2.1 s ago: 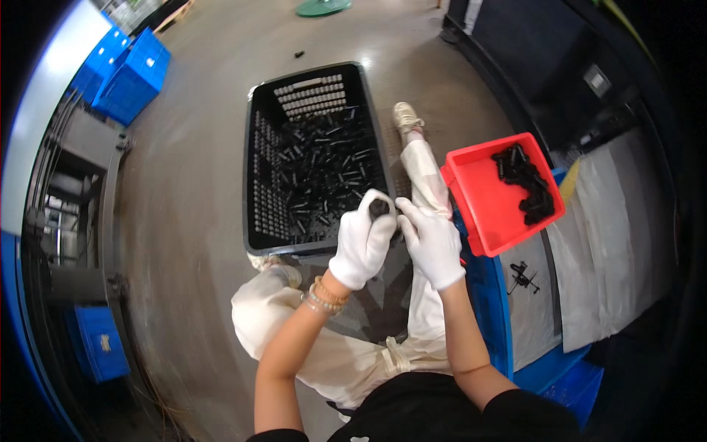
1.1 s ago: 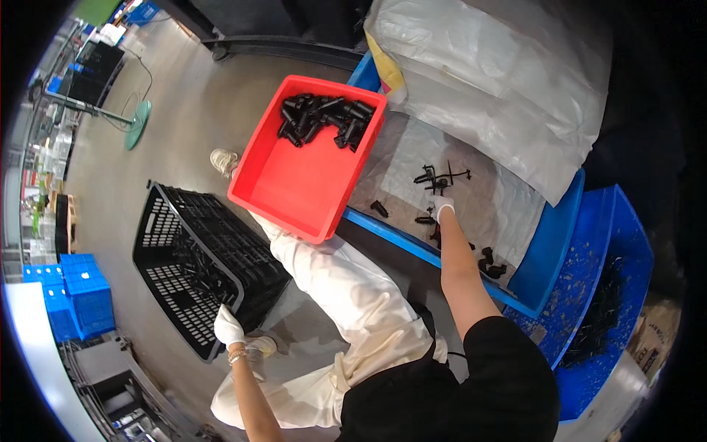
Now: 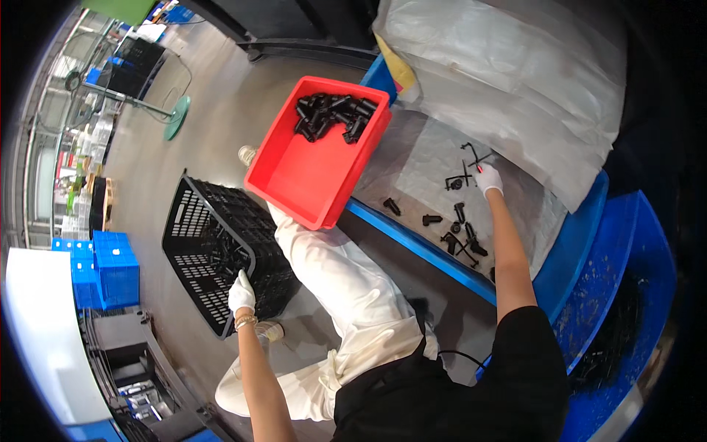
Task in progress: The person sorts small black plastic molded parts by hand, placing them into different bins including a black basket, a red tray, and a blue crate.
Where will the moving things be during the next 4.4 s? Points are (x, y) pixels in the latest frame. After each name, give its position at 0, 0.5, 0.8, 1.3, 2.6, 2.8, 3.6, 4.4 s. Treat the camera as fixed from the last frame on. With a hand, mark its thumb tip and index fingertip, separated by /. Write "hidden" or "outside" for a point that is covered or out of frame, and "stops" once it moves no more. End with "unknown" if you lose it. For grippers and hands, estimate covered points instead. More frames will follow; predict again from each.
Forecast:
red and black craft knife: (478, 168) (473, 204) (523, 245) (630, 347) (492, 231) (484, 228) (617, 247) (469, 245)
bunch of black plastic sprues: (470, 166) (466, 196) (500, 200) hidden hidden hidden hidden hidden
black plastic sprue: (460, 248) (460, 248) (460, 248) hidden (469, 227) hidden hidden hidden
left hand: (242, 271)/(244, 280) (248, 270)/(251, 281) (251, 265)/(244, 262) (249, 258)/(250, 264) (248, 269)/(251, 275) (251, 271)/(253, 277) (250, 281)/(252, 286) (262, 288)/(258, 288)
right hand: (475, 172)/(478, 171) (471, 206)/(474, 210) (503, 214)/(505, 224) (629, 344)/(631, 348) (481, 235)/(483, 231) (491, 237)/(493, 235) (608, 254)/(607, 245) (460, 253)/(461, 239)

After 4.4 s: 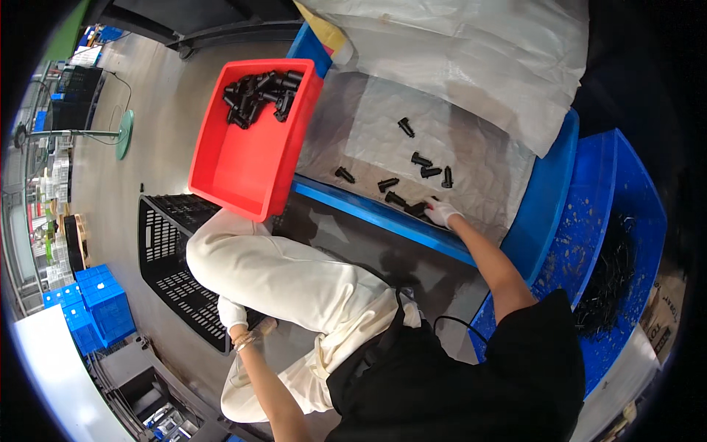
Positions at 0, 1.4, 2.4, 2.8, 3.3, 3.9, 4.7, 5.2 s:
red and black craft knife: (435, 200) (373, 126) (395, 177) (404, 200) (312, 134) (368, 165) (407, 189) (384, 164)
handful of black plastic parts: hidden (366, 180) (384, 197) (392, 204) (298, 131) hidden hidden hidden
handful of black plastic parts: hidden hidden hidden hidden hidden hidden (399, 190) (368, 169)
left hand: (233, 288)/(231, 288) (250, 301)/(248, 301) (266, 331)/(264, 331) (262, 312)/(259, 310) (255, 298)/(252, 296) (254, 300)/(253, 302) (251, 294)/(248, 296) (252, 289)/(245, 290)
right hand: (427, 210)/(426, 195) (371, 123)/(372, 114) (360, 188)/(355, 181) (384, 196)/(389, 206) (293, 105)/(288, 113) (422, 136)/(412, 128) (394, 184)/(392, 190) (378, 143)/(368, 149)

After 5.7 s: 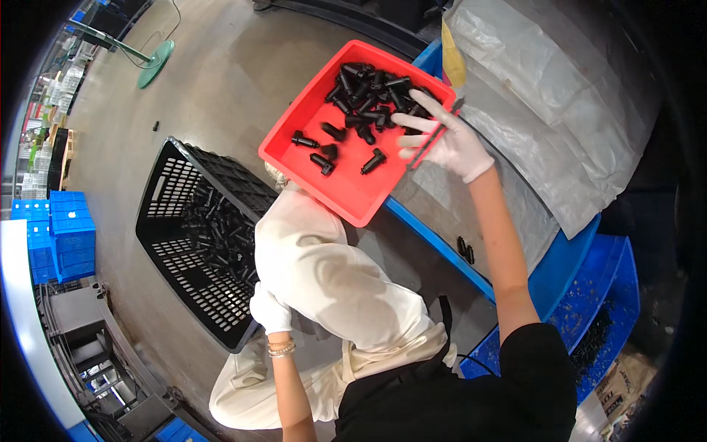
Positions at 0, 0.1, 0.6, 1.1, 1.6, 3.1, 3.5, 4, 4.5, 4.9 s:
red and black craft knife: (434, 137) (469, 142) (472, 201) (471, 239) (393, 141) (136, 273) hidden hidden hidden (147, 308)
few black plastic parts: (465, 250) (465, 250) (457, 248) (459, 230) (363, 167) hidden hidden hidden hidden hidden
black plastic molded part: hidden hidden hidden hidden hidden (135, 294) (139, 307) (130, 321) (133, 320) (130, 325)
left hand: (283, 285)/(273, 285) (279, 287)/(271, 286) (278, 290)/(270, 292) (276, 285)/(268, 284) (271, 289)/(263, 285) (130, 291)/(143, 295) (126, 301)/(141, 292) (122, 323)/(132, 312) (122, 323)/(135, 308) (119, 330)/(135, 311)
right hand: (442, 107)/(416, 98) (470, 125)/(452, 117) (463, 250)/(458, 239) (468, 232)/(462, 227) (388, 112)/(374, 93) (130, 282)/(135, 285) (125, 302)/(129, 291) (148, 322)/(135, 311) (151, 318)/(141, 306) (149, 310)/(143, 300)

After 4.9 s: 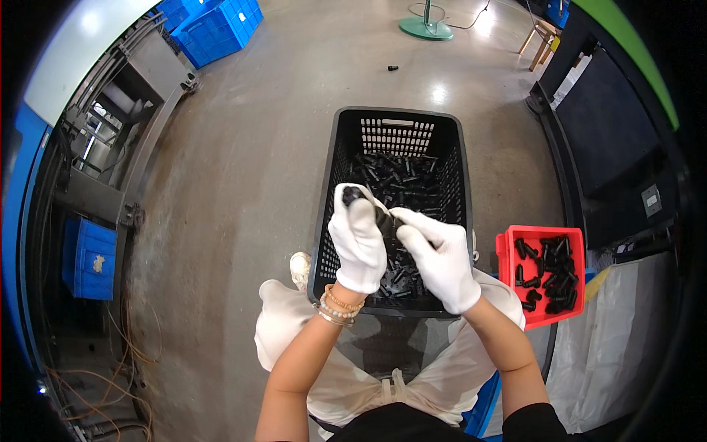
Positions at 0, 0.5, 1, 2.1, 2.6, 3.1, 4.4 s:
red and black craft knife: (394, 220) (507, 189) hidden (422, 201) hidden hidden (449, 193)
black plastic molded part: hidden hidden hidden (394, 206) (360, 203) (355, 207) (402, 209)
left hand: (365, 198)/(371, 200) (414, 221)/(404, 205) (421, 226)/(413, 215) (378, 190)/(403, 193) (360, 194)/(375, 196) (351, 197)/(374, 208) (410, 217)/(406, 215)
right hand: (403, 229)/(397, 209) (502, 197)/(505, 197) (520, 237)/(515, 240) (410, 206)/(395, 189) (407, 228)/(396, 198) (399, 244)/(390, 206) (440, 185)/(436, 182)

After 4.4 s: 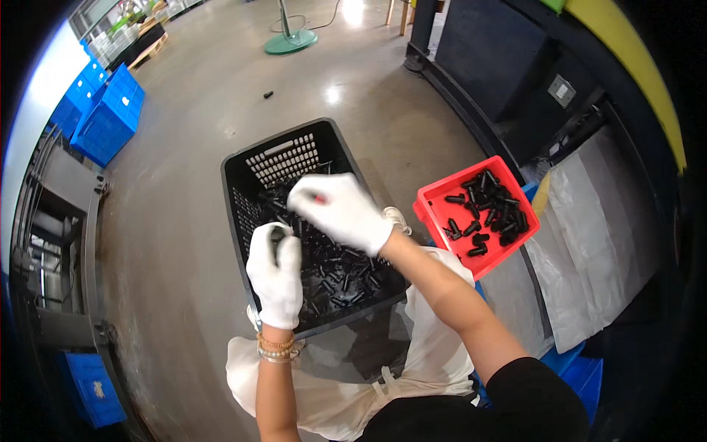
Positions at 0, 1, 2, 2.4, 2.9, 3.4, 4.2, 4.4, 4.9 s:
red and black craft knife: (318, 199) hidden (319, 224) hidden hidden hidden hidden hidden (313, 233)
black plastic molded part: hidden hidden (263, 223) (245, 240) (242, 244) (262, 238) hidden hidden hidden
left hand: (287, 240)/(285, 239) (315, 271)/(302, 267) (273, 225)/(271, 225) (244, 239)/(258, 234) (241, 243)/(257, 239) (270, 232)/(270, 234) (302, 264)/(290, 257) (300, 264)/(285, 259) (256, 220)/(286, 235)
right hand: (304, 198)/(303, 195) (463, 171)/(465, 182) (299, 196)/(297, 227) (288, 258)/(275, 241) (283, 261)/(273, 241) (322, 181)/(321, 175) (455, 191)/(455, 193) (473, 154)/(472, 154) (280, 235)/(282, 241)

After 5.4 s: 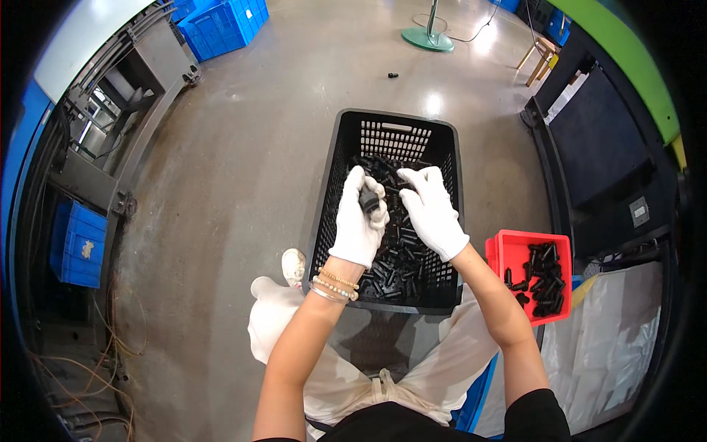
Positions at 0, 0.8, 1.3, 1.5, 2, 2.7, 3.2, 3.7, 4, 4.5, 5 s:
red and black craft knife: (425, 217) (406, 217) (465, 242) (464, 239) (462, 232) (458, 219) (421, 213) (418, 218) (416, 219) (413, 215) (419, 221)
black plastic molded part: (368, 199) (374, 182) (383, 195) (387, 197) hidden hidden hidden hidden hidden hidden hidden
black plastic molded part: hidden hidden hidden hidden hidden (443, 202) (388, 200) (386, 183) (385, 183) (391, 183) (395, 200)
left hand: (356, 168)/(373, 182) (392, 174)/(385, 191) (403, 187)/(390, 200) (410, 197)/(398, 206) (414, 217)/(409, 213) (433, 201)/(437, 192) (367, 174)/(389, 187) (391, 177)/(394, 183) (391, 177)/(393, 182) (400, 183)/(398, 188) (384, 176)/(398, 192)
right hand: (402, 194)/(404, 175) (407, 219)/(410, 212) (411, 208)/(415, 206) (441, 185)/(447, 186) (510, 276)/(516, 274) (439, 214)/(442, 223) (413, 211)/(414, 209) (419, 225)/(423, 212) stops

